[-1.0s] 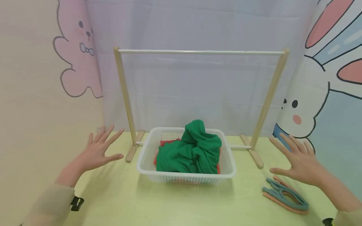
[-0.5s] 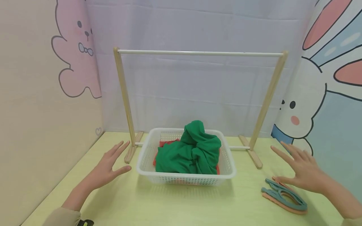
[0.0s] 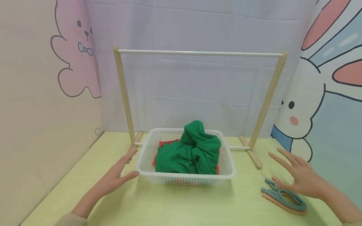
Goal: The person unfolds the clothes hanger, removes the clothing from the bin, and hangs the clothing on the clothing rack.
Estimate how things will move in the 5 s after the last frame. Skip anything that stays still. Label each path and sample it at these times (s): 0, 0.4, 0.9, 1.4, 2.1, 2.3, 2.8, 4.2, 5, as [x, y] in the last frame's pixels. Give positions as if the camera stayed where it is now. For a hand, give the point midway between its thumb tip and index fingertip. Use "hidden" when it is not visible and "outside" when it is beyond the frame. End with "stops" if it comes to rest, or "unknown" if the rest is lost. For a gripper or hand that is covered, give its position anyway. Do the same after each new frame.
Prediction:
blue-gray folding clothes hanger: [286, 197] [286, 197] [286, 197] [286, 197] [280, 195] [279, 195] [283, 197] [257, 159] [238, 138]
right hand: [271, 170] [270, 174] [271, 180] [273, 183] [270, 188] [269, 188] [266, 182] [255, 144] [243, 123]

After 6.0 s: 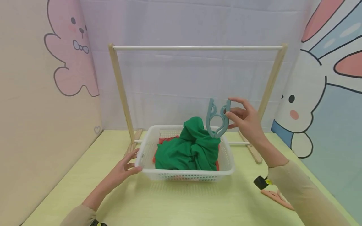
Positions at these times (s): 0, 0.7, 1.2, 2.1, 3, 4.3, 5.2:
blue-gray folding clothes hanger: [218, 120] [215, 117] [207, 116] [202, 115] [201, 118] [203, 112] [199, 109]
left hand: [139, 159] [140, 154] [170, 116] [194, 97] [180, 94] [179, 121] [174, 117]
right hand: [227, 106] [225, 103] [218, 101] [211, 99] [220, 97] [234, 94] [229, 108]

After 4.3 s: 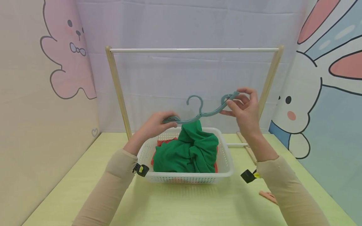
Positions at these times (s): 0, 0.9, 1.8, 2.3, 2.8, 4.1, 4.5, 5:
blue-gray folding clothes hanger: [201, 114] [197, 111] [195, 107] [191, 114] [192, 117] [192, 123] [188, 121] [184, 117]
left hand: [177, 123] [172, 119] [175, 120] [183, 120] [184, 121] [182, 126] [177, 122] [172, 117]
right hand: [231, 96] [226, 110] [220, 118] [216, 124] [215, 124] [224, 116] [233, 116] [238, 122]

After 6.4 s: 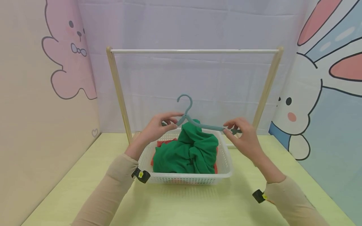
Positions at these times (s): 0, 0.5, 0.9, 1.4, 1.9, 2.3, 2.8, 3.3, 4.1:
blue-gray folding clothes hanger: [188, 118] [188, 119] [193, 118] [196, 115] [195, 116] [195, 117] [196, 116] stops
left hand: [179, 120] [180, 121] [179, 123] [175, 123] [175, 125] [174, 124] [168, 116] [159, 107] [152, 111]
right hand: [224, 129] [220, 131] [227, 129] [230, 126] [230, 127] [229, 127] [231, 127] [232, 128] [229, 134]

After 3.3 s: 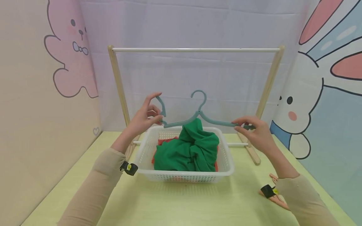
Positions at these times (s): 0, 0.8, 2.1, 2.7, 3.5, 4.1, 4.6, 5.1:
blue-gray folding clothes hanger: [200, 112] [199, 114] [201, 108] [198, 112] [202, 110] [205, 106] [207, 104] [212, 103]
left hand: [161, 105] [153, 109] [157, 121] [161, 125] [166, 124] [168, 119] [170, 118] [170, 117]
right hand: [233, 126] [230, 132] [231, 128] [226, 130] [223, 126] [225, 121] [227, 119] [232, 119]

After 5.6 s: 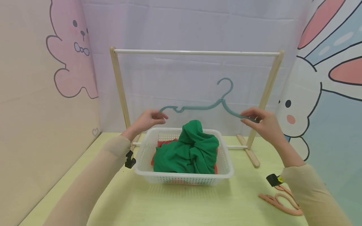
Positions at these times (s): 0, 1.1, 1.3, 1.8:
blue-gray folding clothes hanger: [222, 100] [227, 92] [228, 92] [232, 90]
green garment: [189, 153] [190, 152] [189, 152] [183, 148]
left hand: [165, 120] [185, 129] [185, 129] [177, 111]
right hand: [241, 118] [243, 112] [243, 113] [247, 112]

